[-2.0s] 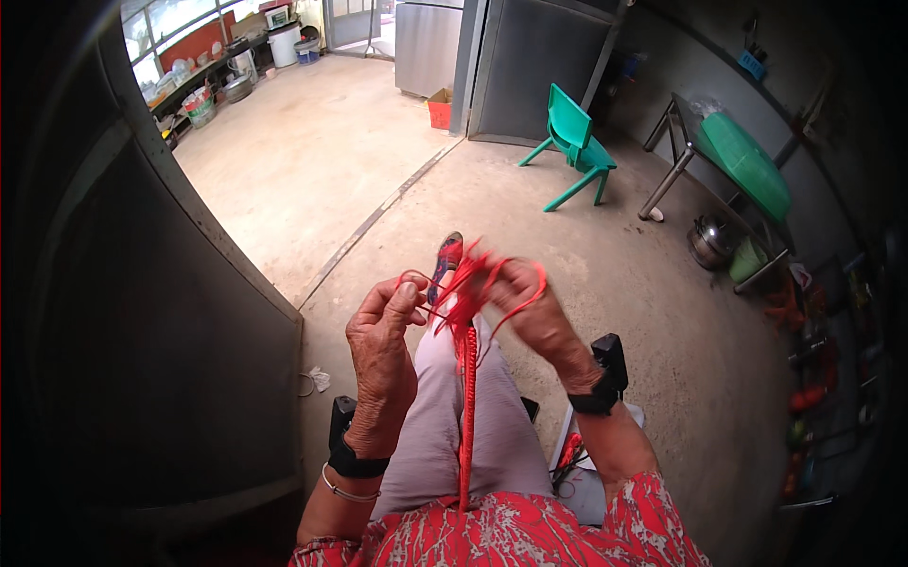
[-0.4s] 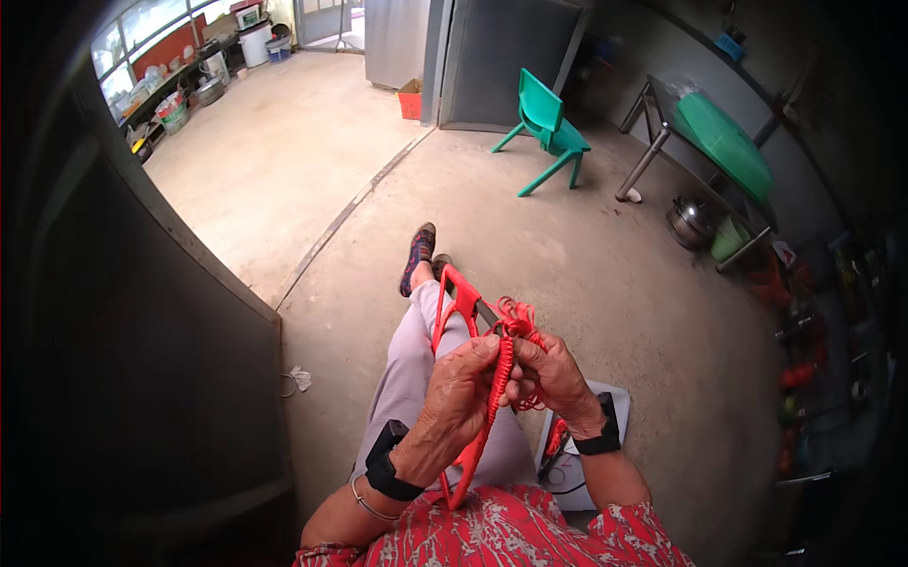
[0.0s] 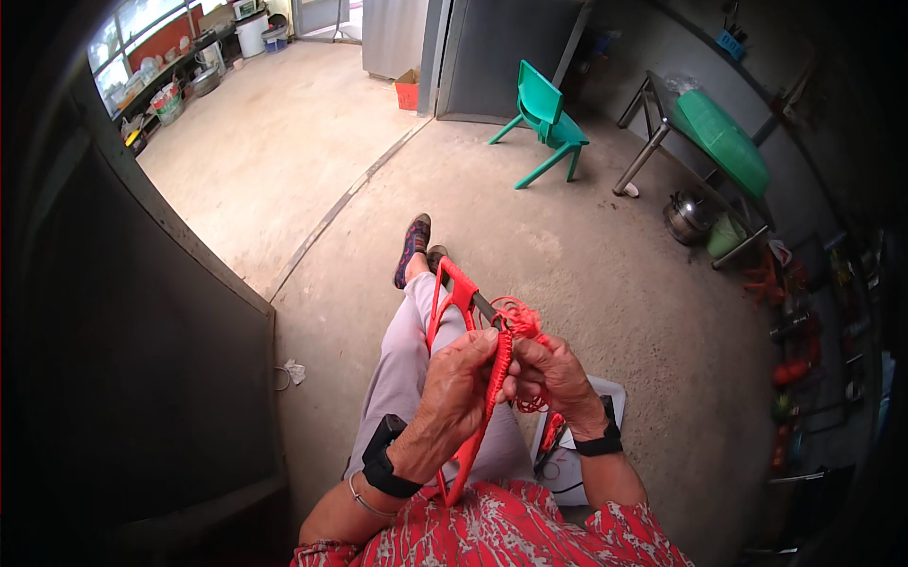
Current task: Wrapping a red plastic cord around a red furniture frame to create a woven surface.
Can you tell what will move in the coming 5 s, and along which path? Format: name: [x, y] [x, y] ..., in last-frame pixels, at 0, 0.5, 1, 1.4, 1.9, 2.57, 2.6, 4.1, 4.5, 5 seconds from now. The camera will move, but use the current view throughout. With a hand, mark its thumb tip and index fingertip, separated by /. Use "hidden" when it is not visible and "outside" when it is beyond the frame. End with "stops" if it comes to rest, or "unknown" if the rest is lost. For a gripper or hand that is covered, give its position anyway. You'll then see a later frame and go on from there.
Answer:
red cord-wrapped furniture frame: [465, 354] [468, 358] [464, 363] [456, 354] [452, 374] [465, 372] [465, 371] [481, 366] [483, 367] [448, 362]
bundle of red plastic cord: [522, 337] [600, 341] [603, 342] [570, 334] [560, 354] [596, 369] [597, 368] [636, 395] [645, 407] [611, 334]
left hand: [486, 331]/[505, 340] [484, 319]/[505, 338] [479, 323]/[494, 347] [450, 299]/[463, 326] [436, 357]/[458, 379] [461, 376]/[490, 395] [463, 378]/[490, 398] [534, 396]/[544, 420] [530, 400]/[539, 420] [462, 385]/[488, 385]
right hand: [522, 340]/[518, 360] [610, 347]/[613, 374] [611, 348]/[618, 379] [572, 338]/[568, 357] [556, 352]/[562, 379] [600, 377]/[605, 403] [602, 374]/[607, 401] [656, 388]/[654, 417] [662, 408]/[663, 436] [601, 340]/[603, 339]

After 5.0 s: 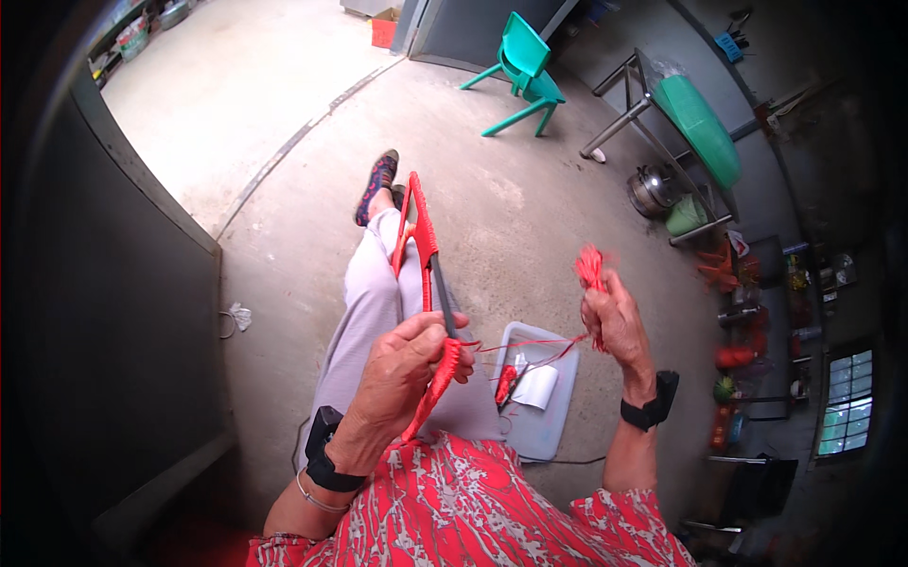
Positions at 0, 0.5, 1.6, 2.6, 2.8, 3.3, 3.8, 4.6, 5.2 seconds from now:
red cord-wrapped furniture frame: [428, 301] [420, 321] [421, 314] [442, 306] [443, 308] [440, 301] [426, 311] stops
bundle of red plastic cord: [593, 286] [374, 277] [406, 267] [677, 351] [533, 321] [596, 297] [540, 332] [451, 364] [403, 300]
left hand: [443, 328]/[468, 330] [385, 281]/[361, 241] [418, 310]/[418, 322] [467, 354]/[471, 345] [465, 355]/[470, 346] [481, 354]/[482, 339] [474, 353]/[457, 320] [373, 316]/[381, 325] [365, 303]/[371, 307]
right hand: [584, 291]/[583, 290] [418, 280]/[398, 260] [447, 324]/[442, 307] [674, 346]/[670, 346] [545, 333]/[521, 308] [572, 343]/[554, 349] [543, 429]/[499, 355] [472, 360]/[465, 351] [427, 313]/[430, 282]

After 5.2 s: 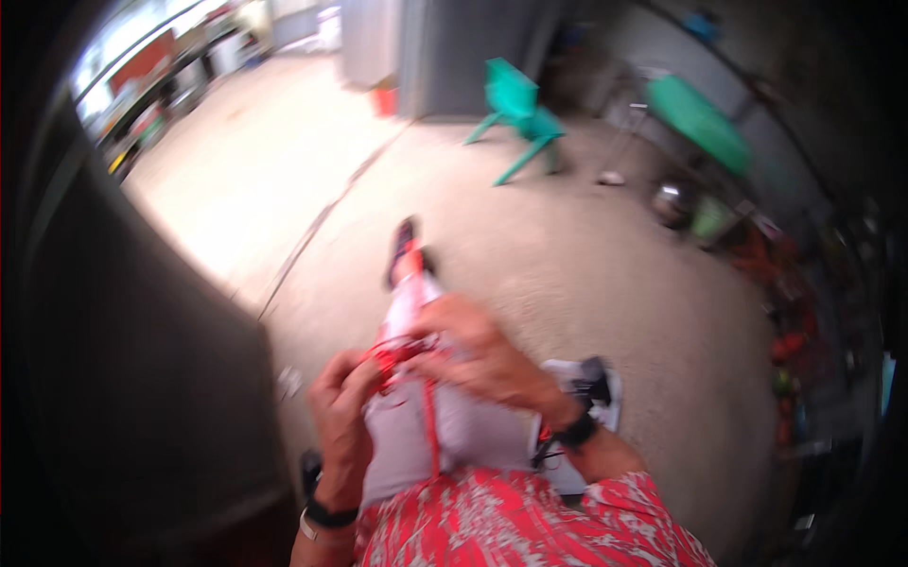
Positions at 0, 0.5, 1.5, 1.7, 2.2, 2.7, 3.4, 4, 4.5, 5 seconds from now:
red cord-wrapped furniture frame: [426, 361] [426, 361] [424, 346] [433, 357] [421, 359] [432, 350] [452, 347] stops
bundle of red plastic cord: [397, 357] [635, 251] [679, 303] [616, 323] [465, 369] [565, 337] [554, 370] [589, 346] [592, 348] [549, 374]
left hand: [368, 363]/[375, 366] [354, 351]/[364, 341] [418, 372]/[437, 372] [417, 372]/[430, 368] [408, 381]/[400, 368] [455, 384]/[471, 378] [507, 396]/[511, 389] [512, 399]/[515, 390] [512, 396]/[514, 388] [520, 396]/[523, 388]
right hand: [416, 365]/[416, 340] [648, 259]/[622, 288] [680, 287]/[679, 291] [615, 309]/[606, 315] [455, 387]/[450, 385] [555, 345]/[549, 338] [558, 382]/[557, 392] [577, 363]/[579, 370] [586, 352]/[575, 348] [553, 375]/[563, 401]

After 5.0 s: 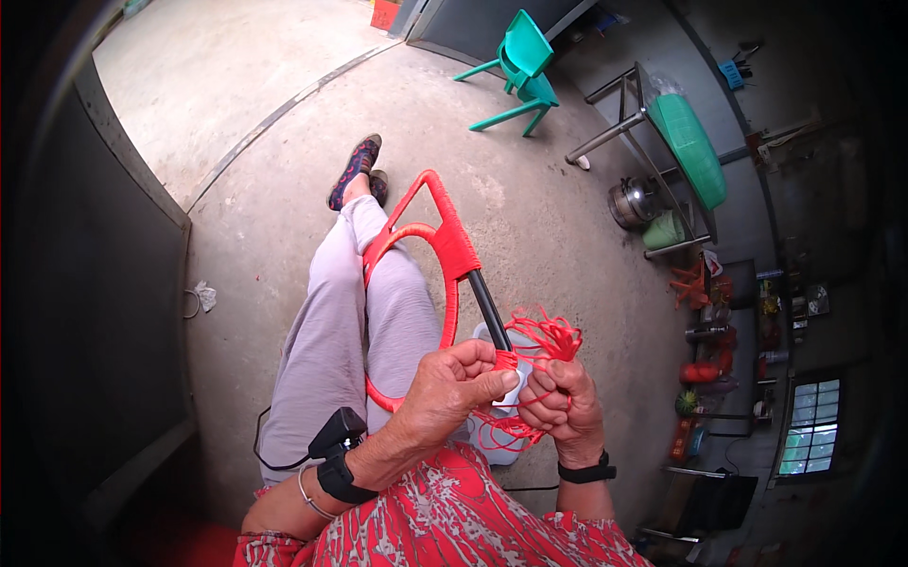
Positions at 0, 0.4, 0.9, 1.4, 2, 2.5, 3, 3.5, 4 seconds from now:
red cord-wrapped furniture frame: [444, 298] [433, 291] [402, 322] [402, 322] [402, 322] [413, 315] [441, 314] [414, 312] [429, 310]
bundle of red plastic cord: [548, 357] [543, 340] [372, 267] [388, 269] [420, 288] [734, 350] [520, 320] [651, 327] [538, 329]
left hand: [514, 376]/[512, 364] [493, 369]/[489, 351] [382, 288]/[353, 230] [362, 291]/[360, 286] [390, 324]/[387, 306] [411, 328]/[433, 337] [444, 347]/[453, 354] [424, 345]/[435, 354] [440, 349]/[448, 358]
right hand: [554, 359]/[555, 389] [547, 342]/[543, 353] [418, 286]/[414, 256] [417, 311]/[416, 299] [453, 306]/[451, 281] [751, 339]/[744, 343] [524, 337]/[499, 319] [647, 325]/[636, 328] [529, 336]/[519, 319]

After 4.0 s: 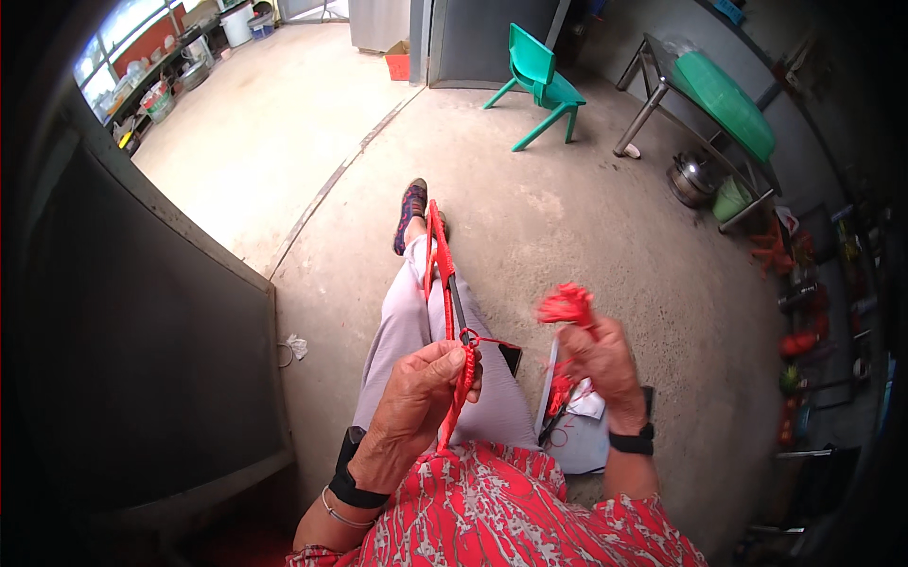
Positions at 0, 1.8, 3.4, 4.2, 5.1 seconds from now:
red cord-wrapped furniture frame: [450, 319] [398, 329] [397, 325] [432, 317] [473, 303]
bundle of red plastic cord: [567, 323] [680, 294] [380, 298] [745, 350] [627, 353]
left hand: [458, 350]/[472, 358] [344, 323]/[349, 331] [368, 302]/[363, 303] [445, 338]/[473, 343] [513, 337]/[530, 348]
right hand: [557, 331]/[550, 317] [690, 269]/[678, 270] [405, 324]/[392, 308] [742, 326]/[738, 326] [636, 349]/[636, 370]

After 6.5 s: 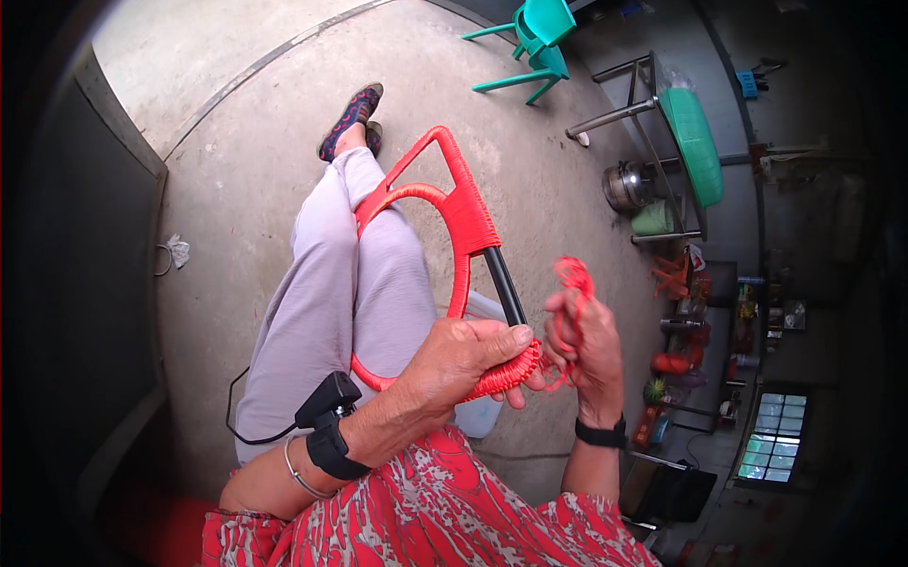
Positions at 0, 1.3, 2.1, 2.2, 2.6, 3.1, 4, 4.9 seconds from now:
red cord-wrapped furniture frame: [451, 269] [447, 269] [449, 277] [450, 276] [456, 273] [462, 273] [472, 277] [424, 305]
bundle of red plastic cord: [570, 305] [489, 276] [507, 274] [515, 276] [533, 282] [523, 281] [548, 361] [374, 234]
left hand: [526, 330]/[532, 360] [470, 347]/[477, 337] [490, 345]/[504, 346] [504, 351]/[516, 355] [518, 357]/[528, 361] [531, 339]/[534, 356] [518, 328]/[511, 349] [355, 246]/[343, 202]
right hand: [579, 296]/[560, 308] [486, 268]/[467, 306] [504, 269]/[487, 302] [515, 272]/[497, 305] [540, 276]/[521, 311] [528, 280]/[499, 307] [564, 358]/[538, 375] [417, 238]/[410, 217]

